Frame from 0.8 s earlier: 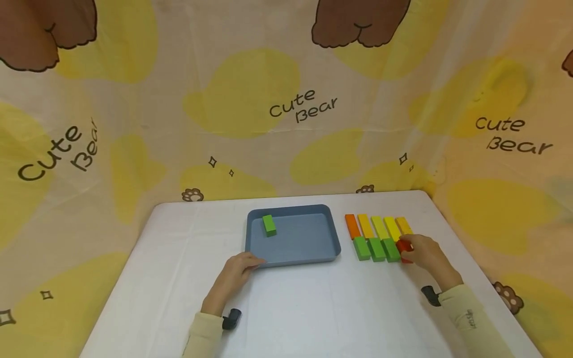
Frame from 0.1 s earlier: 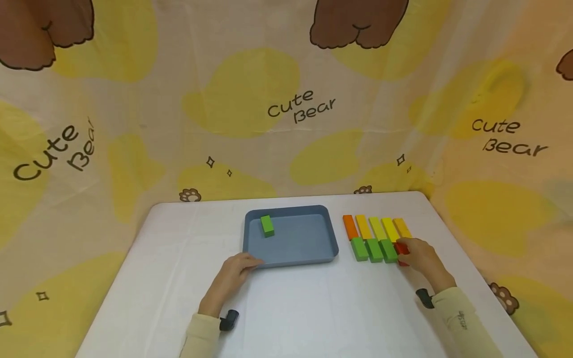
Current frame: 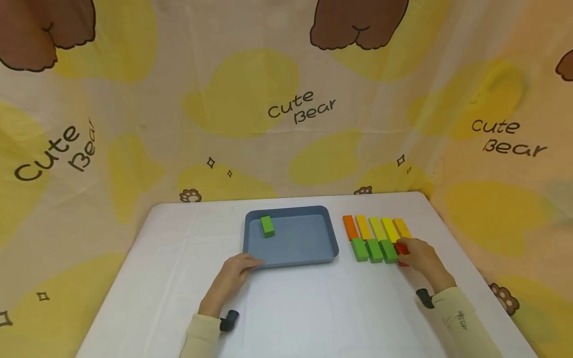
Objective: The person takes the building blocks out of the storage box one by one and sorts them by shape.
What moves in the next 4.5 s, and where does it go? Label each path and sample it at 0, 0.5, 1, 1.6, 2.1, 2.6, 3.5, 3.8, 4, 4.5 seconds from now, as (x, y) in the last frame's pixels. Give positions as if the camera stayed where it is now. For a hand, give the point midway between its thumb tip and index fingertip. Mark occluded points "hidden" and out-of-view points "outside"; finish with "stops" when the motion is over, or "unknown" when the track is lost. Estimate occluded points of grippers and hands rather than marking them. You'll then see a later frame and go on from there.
green rectangular block: (268, 226) (268, 226) (268, 226) (268, 226) (268, 226) (265, 223) (265, 223) (265, 222) (266, 221) (307, 214)
right hand: (396, 252) (397, 250) (378, 232) (318, 214) (280, 217) (257, 219) (260, 224) (260, 223) (262, 222) (301, 214)

